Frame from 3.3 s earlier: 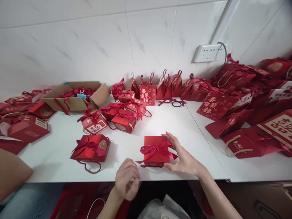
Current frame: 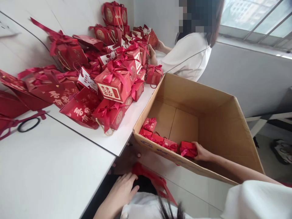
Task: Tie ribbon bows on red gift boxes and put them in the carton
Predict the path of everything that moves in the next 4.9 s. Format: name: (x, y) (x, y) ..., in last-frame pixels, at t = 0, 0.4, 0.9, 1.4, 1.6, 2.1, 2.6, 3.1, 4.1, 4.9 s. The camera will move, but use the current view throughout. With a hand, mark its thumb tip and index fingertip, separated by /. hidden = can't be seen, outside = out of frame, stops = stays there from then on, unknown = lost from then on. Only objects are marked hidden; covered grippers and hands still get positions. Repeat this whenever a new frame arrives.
red gift box with red cord handle: (188, 150) (184, 156) hidden hidden hidden hidden hidden hidden hidden hidden
red gift box with gold rope handle: (112, 113) (112, 113) (112, 113) (111, 122) (113, 125) (63, 183) outside outside outside outside
left hand: (136, 185)/(138, 183) (137, 197)/(139, 185) unknown

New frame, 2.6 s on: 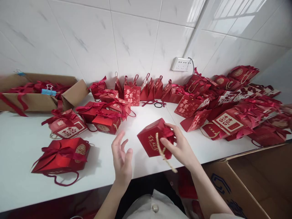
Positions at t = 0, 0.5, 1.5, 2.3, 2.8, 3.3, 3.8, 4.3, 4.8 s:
red gift box with gold rope handle: (156, 138) (152, 145) (149, 144) (147, 147) (150, 145) (150, 145) (150, 146) (154, 142) (181, 149)
left hand: (131, 146)/(125, 133) (141, 143)/(140, 145) (143, 142)/(142, 144) (141, 140)/(140, 139) (141, 138)/(142, 137) (142, 138)/(137, 148) (141, 139)/(137, 149) (154, 146)/(152, 150) (158, 137)/(156, 143)
right hand: (160, 137)/(162, 126) (166, 144)/(166, 145) (162, 136)/(165, 145) (151, 159)/(151, 149) (157, 168)/(154, 168) (161, 136)/(165, 145) (165, 135)/(163, 143) (156, 152)/(166, 127) (183, 162)/(207, 137)

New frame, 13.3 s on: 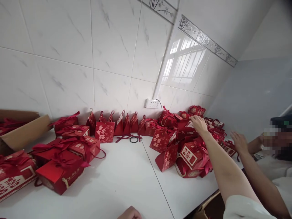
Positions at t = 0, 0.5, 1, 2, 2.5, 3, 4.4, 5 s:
red gift box with cream double-happiness panel: (193, 155) (193, 155) (193, 154) (183, 188) (179, 171) (177, 175) stops
right hand: (192, 121)/(188, 120) (186, 128)/(187, 126) (193, 158)/(200, 147) (186, 199)/(190, 181) (182, 178)/(187, 164) (133, 212)/(134, 197) unknown

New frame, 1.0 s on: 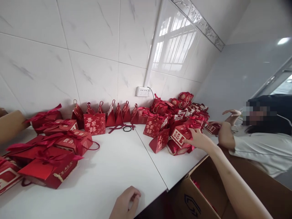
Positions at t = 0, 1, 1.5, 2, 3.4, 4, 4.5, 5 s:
red gift box with cream double-happiness panel: (182, 136) (174, 164) (171, 151) (169, 155) stops
red gift box with gold emblem and gold rope: (50, 168) (50, 168) (50, 168) (50, 168) hidden hidden (98, 196) (100, 192)
left hand: (138, 193)/(140, 200) (141, 198)/(143, 205) (141, 203)/(145, 202) (64, 189)/(49, 182) unknown
right hand: (183, 139)/(188, 129) (176, 172)/(180, 157) (173, 156)/(177, 144) (132, 190)/(132, 178) unknown

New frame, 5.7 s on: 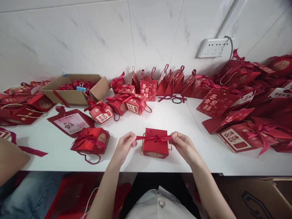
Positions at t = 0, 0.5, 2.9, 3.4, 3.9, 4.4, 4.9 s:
red gift box with gold emblem and gold rope: (156, 144) (156, 146) hidden (152, 136) (158, 140) (156, 145) (156, 147)
left hand: (136, 134)/(131, 142) (115, 117)/(117, 123) unknown
right hand: (172, 134)/(173, 141) (204, 107)/(201, 112) unknown

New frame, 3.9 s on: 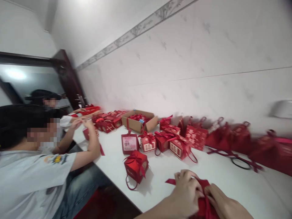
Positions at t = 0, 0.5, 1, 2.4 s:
red gift box with gold emblem and gold rope: (204, 198) (201, 203) (201, 204) (197, 186)
left hand: (196, 193)/(197, 192) (195, 184)/(197, 188) (198, 183)/(199, 187) (186, 146)/(183, 148)
right hand: (206, 194)/(205, 199) (203, 189)/(203, 192) (209, 195)/(203, 190) (203, 185)/(206, 190)

